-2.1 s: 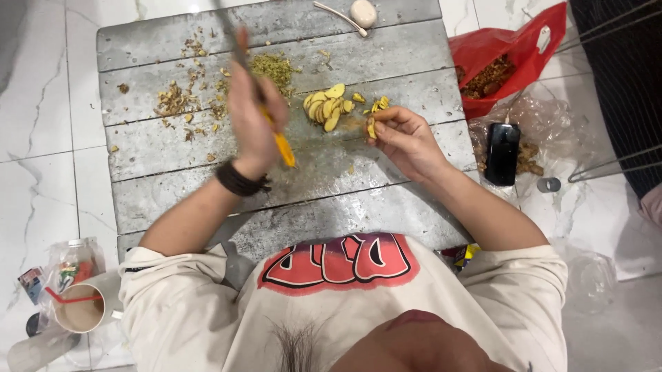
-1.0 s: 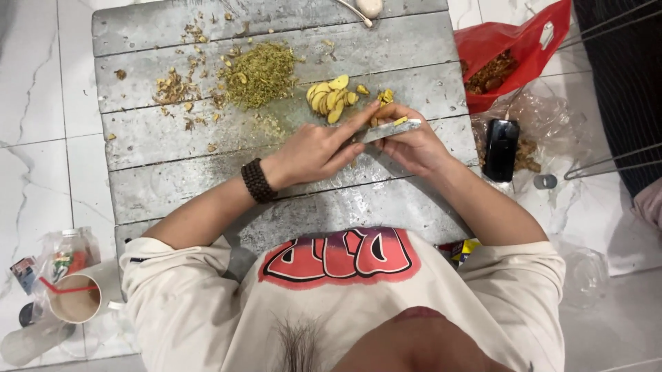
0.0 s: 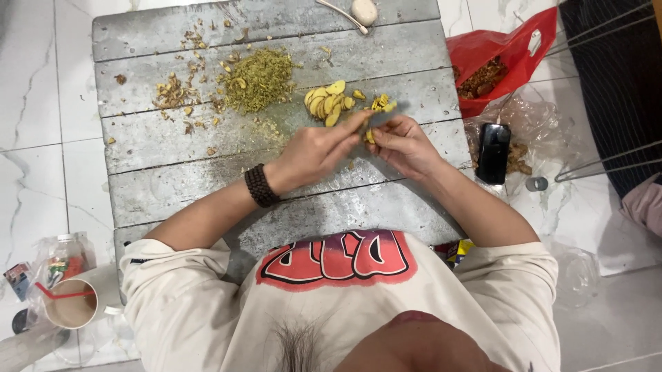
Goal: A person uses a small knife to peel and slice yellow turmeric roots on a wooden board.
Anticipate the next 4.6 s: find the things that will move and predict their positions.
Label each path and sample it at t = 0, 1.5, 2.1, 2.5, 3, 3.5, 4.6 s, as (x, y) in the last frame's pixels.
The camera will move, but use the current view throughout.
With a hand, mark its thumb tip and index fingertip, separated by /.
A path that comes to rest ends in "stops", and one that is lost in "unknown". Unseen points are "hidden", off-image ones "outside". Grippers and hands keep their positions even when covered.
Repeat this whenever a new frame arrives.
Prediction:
small knife with yellow handle: (346, 139) (353, 140) (342, 119) (345, 135) (352, 138) (352, 138) (342, 125)
small yellow turmeric piece: (369, 135) (367, 124) (369, 121) (372, 113) (369, 119) stops
left hand: (354, 136)/(368, 114) (352, 146)/(366, 107) (343, 126)/(352, 90) (353, 142)/(361, 104) (355, 149)/(367, 109) (350, 146)/(363, 109) (345, 128)/(355, 94)

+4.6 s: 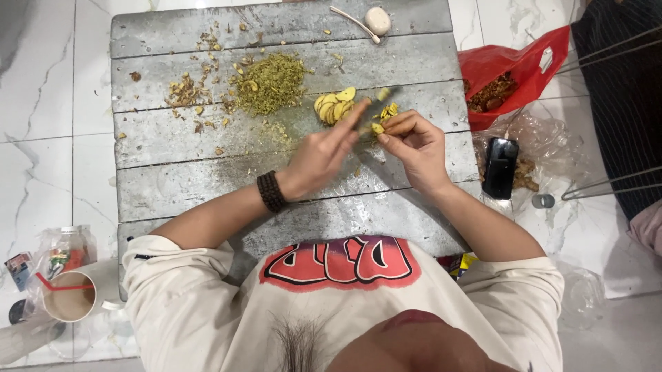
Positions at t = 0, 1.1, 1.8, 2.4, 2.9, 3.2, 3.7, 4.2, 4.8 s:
small knife with yellow handle: (353, 129) (359, 139) (358, 141) (351, 146) (345, 137) (340, 129) (336, 124) (341, 137) (350, 145)
small yellow turmeric piece: (378, 128) (379, 131) (378, 129) (377, 131) (369, 137) (364, 144) (501, 71) (461, 101) (420, 131)
left hand: (355, 132)/(366, 99) (359, 140)/(375, 108) (357, 136)/(376, 112) (353, 129)/(372, 108) (366, 152)/(371, 126) (358, 146)/(359, 137) (354, 135)/(355, 135) (350, 144)/(362, 136) (359, 162)/(359, 158)
right hand: (373, 137)/(385, 133) (376, 140)/(386, 134) (376, 137)/(385, 133) (375, 139)/(383, 134) (371, 143)/(378, 137) (364, 149)/(369, 144) (506, 75)/(516, 68) (576, 67)/(593, 53) (427, 132)/(425, 126)

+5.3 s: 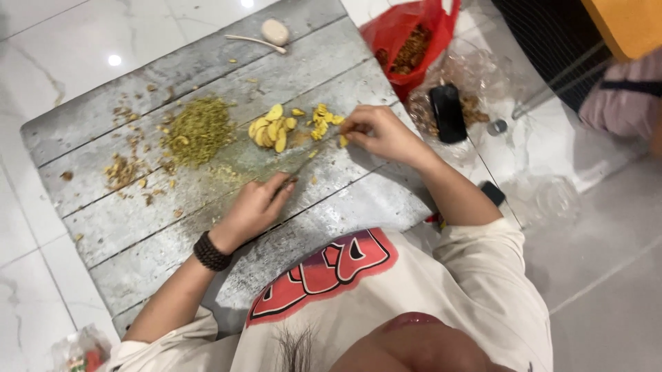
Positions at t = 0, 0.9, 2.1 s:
small knife with yellow handle: (290, 178) (280, 188) (314, 181)
left hand: (290, 190)/(292, 184) (285, 191)/(299, 165) (308, 185)/(327, 145)
right hand: (348, 140)/(344, 135) (347, 133)/(342, 128) (346, 160)/(342, 148)

